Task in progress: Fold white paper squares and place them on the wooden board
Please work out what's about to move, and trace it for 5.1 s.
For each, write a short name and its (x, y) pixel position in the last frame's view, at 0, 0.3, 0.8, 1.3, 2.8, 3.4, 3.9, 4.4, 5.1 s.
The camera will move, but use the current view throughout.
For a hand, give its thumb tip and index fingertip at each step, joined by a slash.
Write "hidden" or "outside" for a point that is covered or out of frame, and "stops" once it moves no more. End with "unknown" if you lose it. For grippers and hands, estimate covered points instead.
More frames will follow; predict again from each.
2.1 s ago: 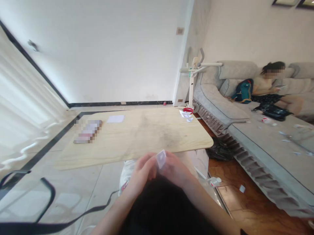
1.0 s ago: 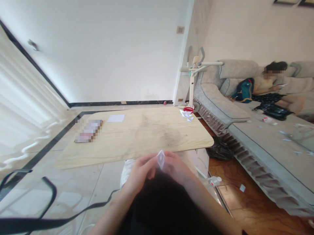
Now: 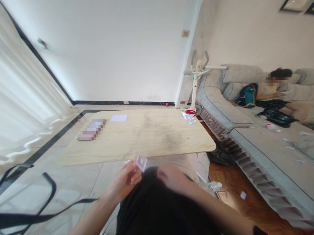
folded white paper boat: (141, 163) (148, 157) (157, 156) (158, 159) (195, 106) (194, 119) (192, 123) (193, 123) (193, 119)
left hand: (139, 162)/(137, 165) (145, 157)/(144, 158) (154, 155)/(158, 157) (155, 160)/(158, 158) (161, 162)/(161, 165) (157, 159)/(158, 164) (160, 162)/(160, 168) (157, 161)/(159, 168) (158, 163)/(158, 167)
right hand: (159, 175)/(158, 177) (162, 168)/(163, 172) (160, 165)/(159, 148) (163, 167)/(164, 158) (200, 104)/(198, 106) (197, 121)/(196, 123) (193, 125)/(193, 122) (193, 125)/(192, 121) (196, 118)/(196, 119)

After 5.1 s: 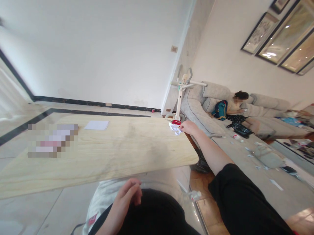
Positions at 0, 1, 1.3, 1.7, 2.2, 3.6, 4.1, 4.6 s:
right hand: (182, 129)/(181, 130) (178, 129)/(178, 128) (177, 131)/(176, 128) (178, 130)/(176, 132) (176, 131)/(176, 132) (175, 134)/(175, 135) (178, 131)/(178, 132) (180, 130)/(180, 132)

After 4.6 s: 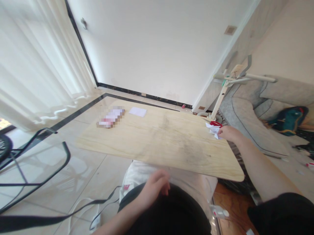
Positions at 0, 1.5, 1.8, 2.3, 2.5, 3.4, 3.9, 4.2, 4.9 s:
white paper sheet: (138, 112) (138, 112) (138, 112) (138, 112) (137, 111) (136, 111) (138, 106) (158, 124) (188, 170)
left hand: (169, 178)/(169, 181) (157, 173)/(163, 179) (140, 159)/(145, 166) (136, 162)/(138, 171) (129, 160)/(134, 172) (125, 161)/(127, 172) (126, 162)/(127, 173) (130, 156)/(138, 158) (182, 168)/(180, 174)
right hand: (220, 136)/(219, 137) (152, 164)/(143, 163) (146, 144)/(140, 140) (141, 115)/(141, 112) (142, 115)/(141, 113) (139, 114)/(141, 116) (141, 107)/(142, 110) (165, 124)/(165, 131) (200, 174)/(199, 180)

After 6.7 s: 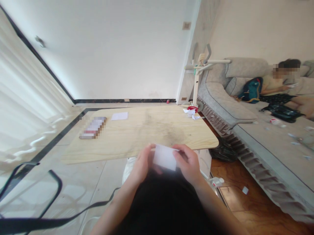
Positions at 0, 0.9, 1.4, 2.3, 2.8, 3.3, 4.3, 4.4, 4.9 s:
white paper sheet: (165, 158) (161, 155) (164, 161) (164, 162) (164, 162) (166, 163) stops
right hand: (174, 152)/(171, 150) (175, 151)/(171, 145) (168, 153)/(166, 155) (167, 154)/(165, 156) (167, 154)/(166, 157) (168, 154)/(168, 157) stops

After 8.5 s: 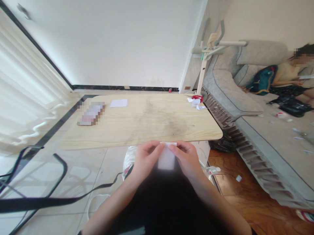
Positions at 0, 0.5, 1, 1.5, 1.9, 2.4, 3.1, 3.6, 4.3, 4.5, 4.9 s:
white paper sheet: (167, 156) (166, 156) (164, 156) (163, 157) (165, 157) (160, 153) (169, 162) (172, 166) (171, 167) (170, 164) (168, 165)
left hand: (164, 145)/(165, 148) (162, 145)/(163, 151) (161, 144)/(160, 151) (160, 145)/(159, 153) (162, 145)/(161, 153) (157, 142)/(157, 150) (165, 147)/(167, 150) (167, 150)/(167, 149) (167, 151)/(168, 150) (166, 148)/(166, 150) (167, 149)/(166, 163)
right hand: (169, 146)/(168, 146) (169, 146)/(168, 150) (169, 145)/(168, 153) (171, 145)/(170, 155) (172, 145)/(173, 156) (186, 136)/(180, 137) (169, 148)/(171, 151) (170, 152)/(173, 154) (169, 153)/(171, 154) (169, 151)/(171, 153) (167, 151)/(169, 154)

